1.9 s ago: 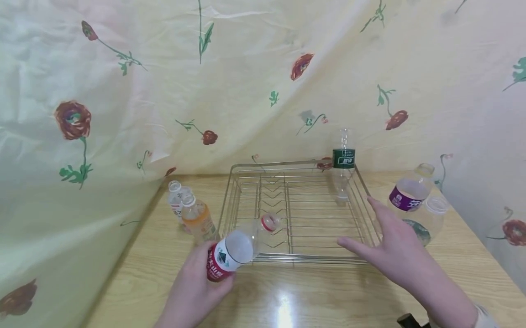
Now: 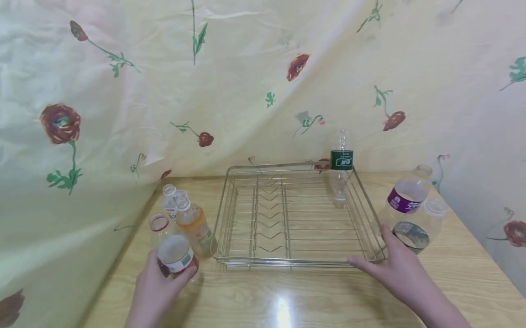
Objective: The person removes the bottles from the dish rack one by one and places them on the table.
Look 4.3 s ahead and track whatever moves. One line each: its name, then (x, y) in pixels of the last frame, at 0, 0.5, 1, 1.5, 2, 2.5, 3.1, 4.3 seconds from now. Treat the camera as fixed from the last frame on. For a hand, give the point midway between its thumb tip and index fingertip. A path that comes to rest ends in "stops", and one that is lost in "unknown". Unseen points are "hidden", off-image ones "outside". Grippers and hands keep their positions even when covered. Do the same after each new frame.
clear plastic bottle with red and white label: (175, 252) (173, 252) (173, 251) (168, 255) (161, 263) stops
left hand: (191, 258) (185, 258) (184, 255) (185, 255) (165, 243) (153, 228) (156, 211) (217, 193)

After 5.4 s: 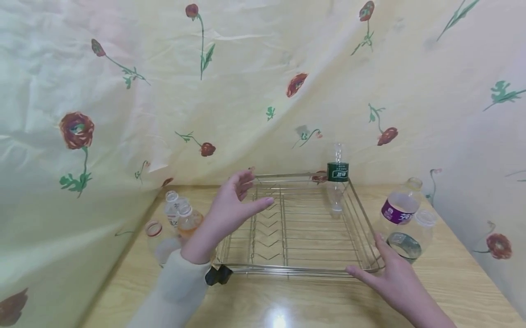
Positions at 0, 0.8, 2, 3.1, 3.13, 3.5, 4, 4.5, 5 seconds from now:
left hand: (272, 184) (287, 181) (317, 177) (329, 178) (330, 178) (335, 181) (341, 183) stops

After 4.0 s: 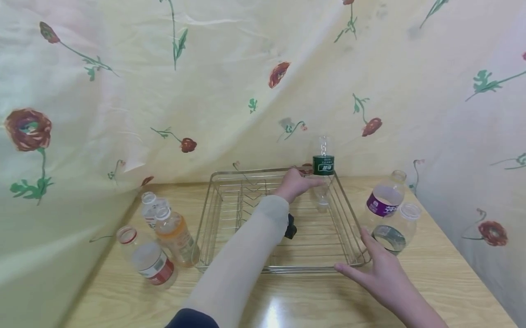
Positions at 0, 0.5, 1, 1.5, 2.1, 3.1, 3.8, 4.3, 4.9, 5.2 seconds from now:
clear plastic bottle with dark green label: (323, 170) (323, 170) (323, 171) (323, 171) (324, 170) (316, 162) (305, 162) (299, 173) (291, 189) (289, 199)
left hand: (327, 177) (328, 178) (328, 175) (332, 177) (334, 178) (323, 172) (309, 175) (301, 185) (291, 202) (288, 211)

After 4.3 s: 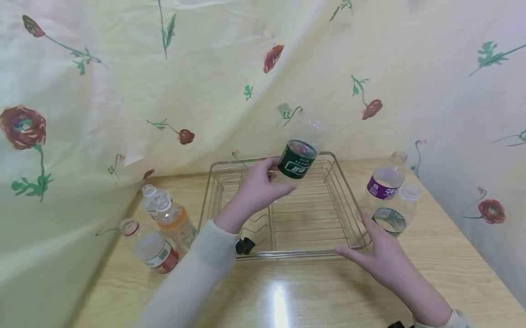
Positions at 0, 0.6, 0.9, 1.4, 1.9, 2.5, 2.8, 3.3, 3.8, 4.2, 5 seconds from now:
clear plastic bottle with dark green label: (297, 160) (290, 176) (287, 187) (286, 203) (284, 212) (291, 222) (299, 228) (303, 235) (311, 231) (319, 228) (335, 227)
left hand: (300, 173) (290, 189) (287, 198) (281, 211) (275, 217) (281, 225) (288, 231) (291, 238) (269, 222) (240, 227) (224, 235)
right hand: (360, 228) (359, 229) (360, 229) (360, 229) (357, 225) (336, 226) (324, 228) (326, 231) (335, 229) (341, 232) (358, 233)

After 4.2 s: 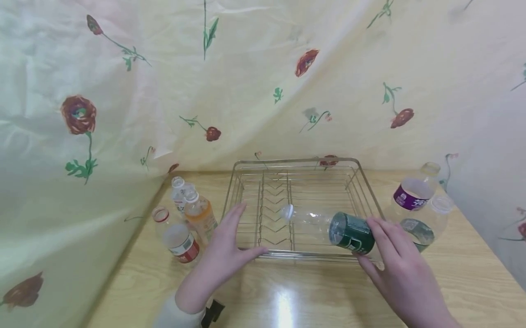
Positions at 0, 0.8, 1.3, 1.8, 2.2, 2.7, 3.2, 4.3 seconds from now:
clear plastic bottle with dark green label: (347, 231) (364, 232) (386, 234) (408, 238) (423, 246) (429, 262) (421, 265) (417, 264)
left hand: (265, 224) (247, 231) (242, 233) stops
right hand: (369, 238) (388, 240) (407, 245) (422, 248) (423, 258) (421, 264) (414, 270) (448, 263)

